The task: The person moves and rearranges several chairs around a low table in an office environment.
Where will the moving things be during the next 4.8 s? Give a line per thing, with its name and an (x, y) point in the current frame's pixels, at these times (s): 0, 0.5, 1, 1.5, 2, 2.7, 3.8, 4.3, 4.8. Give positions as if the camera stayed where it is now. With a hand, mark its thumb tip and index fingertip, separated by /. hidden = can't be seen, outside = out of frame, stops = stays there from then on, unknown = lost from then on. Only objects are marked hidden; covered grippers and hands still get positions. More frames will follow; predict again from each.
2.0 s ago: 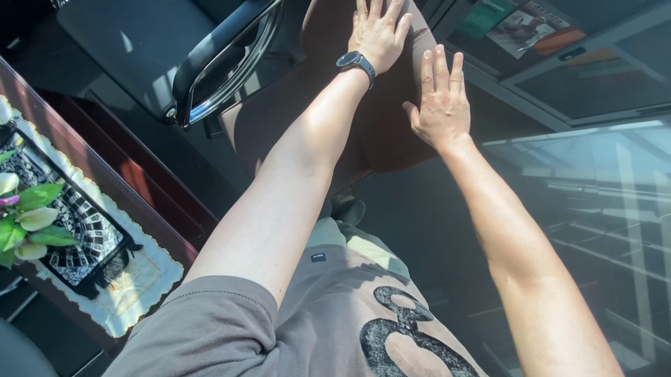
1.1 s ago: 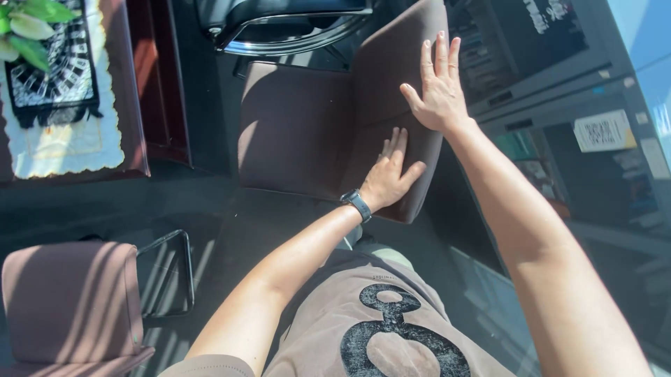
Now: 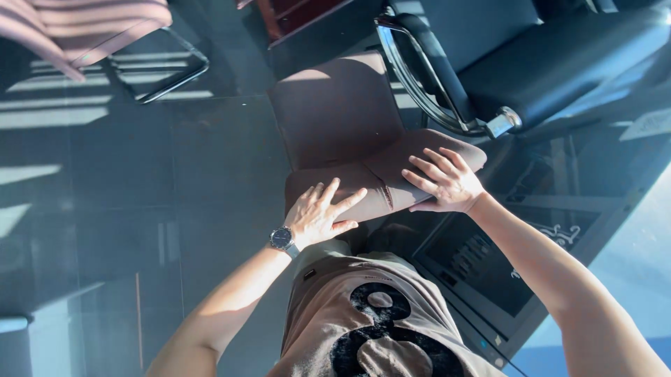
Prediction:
brown armless chair: (356, 147) (364, 137) (380, 122) (380, 116) (382, 109) (390, 113) (392, 133) (392, 123) (354, 115)
left hand: (356, 225)/(365, 190) (374, 219)/(361, 176) (394, 195)/(361, 164) (409, 185)/(377, 143) (411, 170)/(376, 130) (406, 180)/(378, 166) (415, 203)/(387, 185) (412, 195)/(384, 170) (384, 184)/(351, 171)
right hand: (409, 208)/(402, 171) (422, 198)/(418, 161) (435, 178)/(429, 135) (442, 167)/(421, 126) (441, 155)/(412, 115) (450, 155)/(417, 128) (454, 177)/(420, 150) (454, 168)/(446, 122) (423, 155)/(412, 115)

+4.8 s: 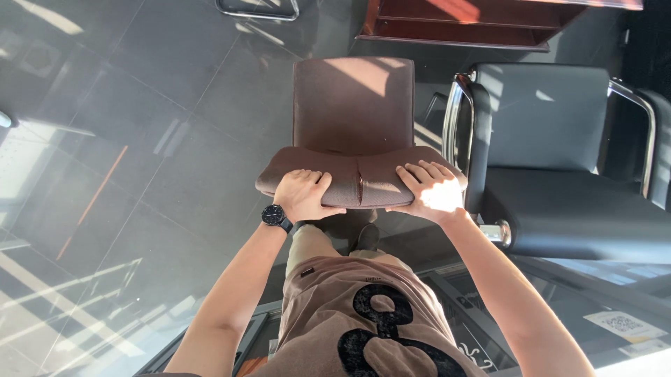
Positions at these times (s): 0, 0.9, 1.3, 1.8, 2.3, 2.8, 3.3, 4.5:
brown armless chair: (355, 136) (303, 110) (288, 114) (286, 128) (292, 153) (302, 173) (305, 182) (331, 245)
left hand: (342, 210)/(324, 180) (253, 161)/(236, 129) (211, 166)/(195, 136) (202, 192)/(183, 167) (218, 237)/(200, 213) (215, 263)/(206, 226) (196, 254)/(230, 224) (227, 365)/(268, 343)
right hand: (389, 209)/(401, 170) (300, 159)/(309, 119) (257, 172)/(272, 139) (250, 199)/(264, 169) (264, 242)/(280, 213) (269, 266)/(279, 231) (265, 261)/(249, 222) (302, 373)/(293, 332)

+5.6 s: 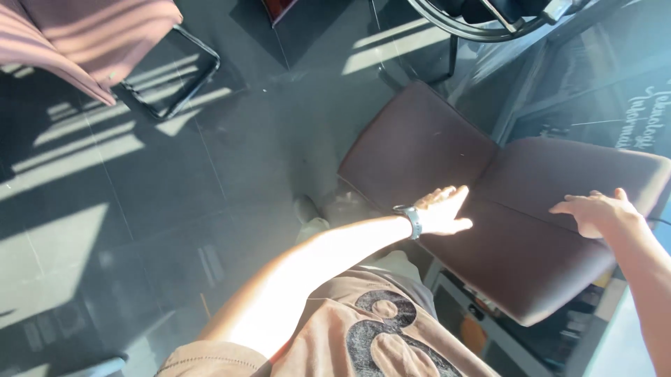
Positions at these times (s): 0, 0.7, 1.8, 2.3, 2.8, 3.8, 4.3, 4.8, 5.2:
brown armless chair: (482, 186) outside stops
black leather armchair with chrome frame: (493, 13) (493, 13) (493, 13) (438, 21) (428, 46) (405, 37) (399, 39) (384, 48) (374, 54)
left hand: (467, 223)/(462, 187) (335, 98)/(328, 69) outside outside unknown
right hand: (596, 222)/(553, 208) (391, 95)/(396, 78) outside unknown

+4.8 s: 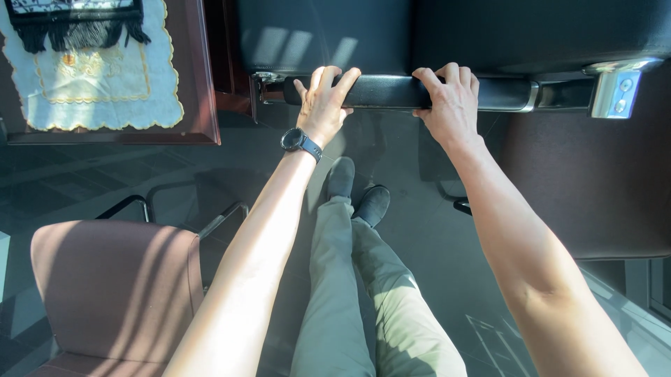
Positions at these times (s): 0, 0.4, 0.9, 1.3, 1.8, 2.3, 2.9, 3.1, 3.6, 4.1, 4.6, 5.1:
black leather armchair with chrome frame: (411, 44) (397, 76) (380, 124) (378, 154) (372, 190) (367, 228) (352, 268) (347, 282) (338, 316) (347, 343) (362, 364) (366, 376)
left hand: (349, 109)/(359, 72) (341, 145)/(350, 110) (335, 185)/(344, 156) (332, 206)/(340, 178) (328, 240)/(334, 216) (330, 276)/(335, 256) (328, 325)/(334, 308) (320, 331)/(330, 318) (316, 354)/(321, 340) (343, 359)/(343, 340) outside/(355, 373) outside
right hand: (419, 113)/(417, 71) (407, 147)/(405, 110) (400, 190)/(397, 157) (394, 210)/(391, 181) (385, 248)/(383, 223) (385, 285)/(383, 260) (382, 333)/(379, 310) (377, 344)/(374, 323) (367, 361)/(364, 343) (360, 359)/(350, 337) outside/(361, 366) outside

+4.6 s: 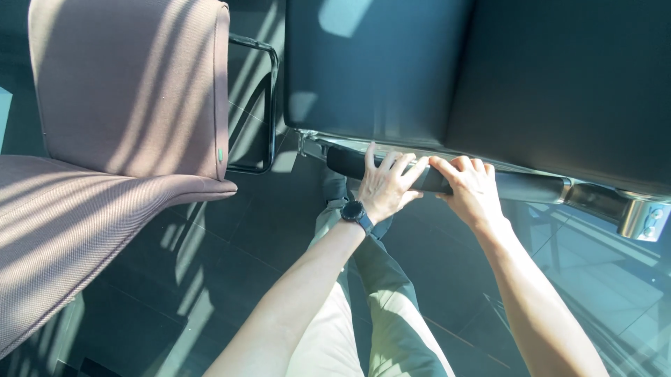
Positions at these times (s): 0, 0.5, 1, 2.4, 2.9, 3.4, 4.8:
black leather armchair with chrome frame: (459, 84) (455, 123) (453, 143) (505, 132) (507, 156) (499, 189) (468, 309)
left hand: (420, 197)/(427, 159) (417, 247)/(423, 213) (415, 266)/(416, 232) (392, 227)/(352, 217) (405, 261)/(368, 257) (404, 311)/(370, 309) (428, 154)/(382, 177)
right hand: (441, 196)/(432, 158) (440, 244)/(429, 211) (432, 265)/(421, 231) unknown

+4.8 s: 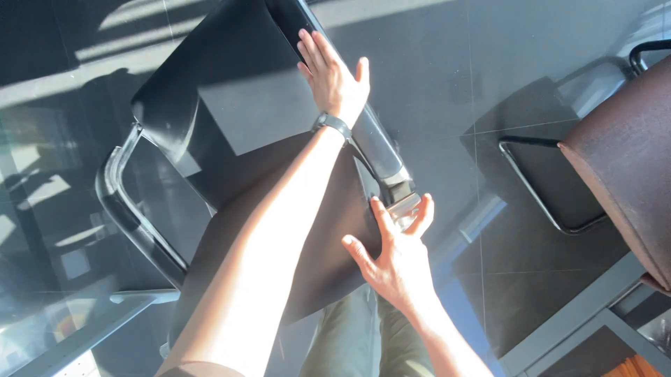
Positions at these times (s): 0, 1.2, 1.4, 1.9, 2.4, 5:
black leather armchair with chrome frame: (262, 173) (217, 152) (211, 159) (201, 156) (205, 156) (296, 44)
left hand: (362, 58)/(312, 31) (339, 80)/(304, 53) (334, 77)/(303, 52) (328, 58)/(298, 53) (302, 73)/(276, 69) unknown
right hand: (348, 239)/(377, 196) (312, 32)/(269, 41) (312, 33)/(266, 43) (317, 42)/(274, 47) (301, 63)/(257, 74) outside

